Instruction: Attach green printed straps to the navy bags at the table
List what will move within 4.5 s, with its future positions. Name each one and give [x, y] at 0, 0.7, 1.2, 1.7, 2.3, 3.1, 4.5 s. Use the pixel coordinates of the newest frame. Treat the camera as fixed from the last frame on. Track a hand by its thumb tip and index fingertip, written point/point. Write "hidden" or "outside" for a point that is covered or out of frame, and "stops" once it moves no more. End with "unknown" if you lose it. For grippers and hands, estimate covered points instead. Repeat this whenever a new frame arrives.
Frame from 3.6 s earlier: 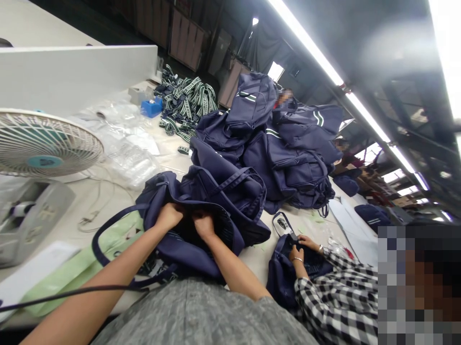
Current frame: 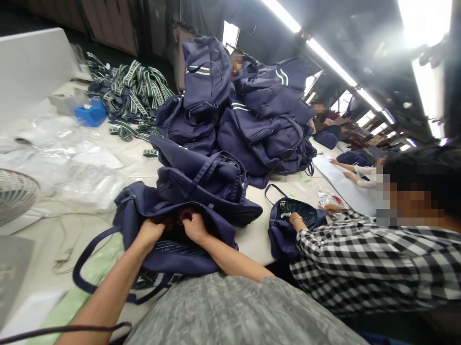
right hand: [181, 217]/[178, 215] [177, 223]/[170, 222] [178, 223]/[172, 216] stops

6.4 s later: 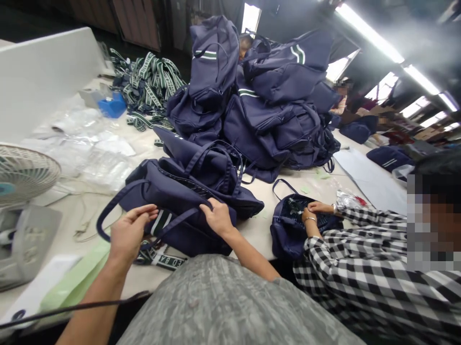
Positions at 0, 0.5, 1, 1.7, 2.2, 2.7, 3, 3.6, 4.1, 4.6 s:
navy bag with loop handles: [180, 209] [176, 211] [174, 212] [171, 216] [173, 213] [167, 210] [168, 209] stops
left hand: [151, 213]/[152, 208] [174, 243]/[182, 230] [166, 237]/[169, 243] [167, 230]/[163, 225] [169, 214]/[164, 213] [173, 214]/[166, 219] [183, 205]/[174, 214] [178, 210]/[174, 213] stops

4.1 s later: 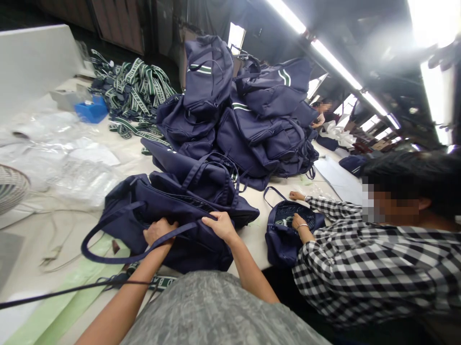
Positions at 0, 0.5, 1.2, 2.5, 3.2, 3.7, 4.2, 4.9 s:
navy bag with loop handles: [167, 222] [168, 222] [169, 223] [167, 226] [163, 231] [161, 230] [164, 232] [165, 231]
left hand: [177, 221]/[168, 226] [173, 223]/[167, 226] [165, 228]/[165, 228] [151, 240]/[151, 241] [150, 240]/[153, 236] [147, 240]/[150, 236] [144, 242]/[146, 237] [144, 243]/[145, 241]
right hand: [202, 219]/[206, 225] [203, 220]/[205, 225] [180, 247]/[164, 250] [174, 212]/[176, 196] [152, 230]/[157, 226] [152, 230]/[154, 217] [163, 233]/[160, 231] unknown

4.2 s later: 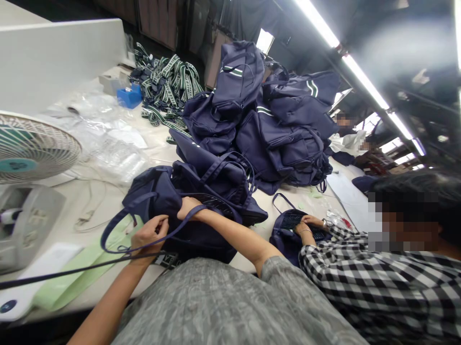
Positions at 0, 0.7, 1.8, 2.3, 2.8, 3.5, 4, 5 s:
left hand: [165, 220]/[166, 217] [164, 221]/[164, 220] [165, 229]/[164, 231] [166, 230]/[163, 231] [166, 229]/[164, 231] [166, 227]/[165, 232] [169, 229]/[168, 232] [162, 234]/[151, 240]

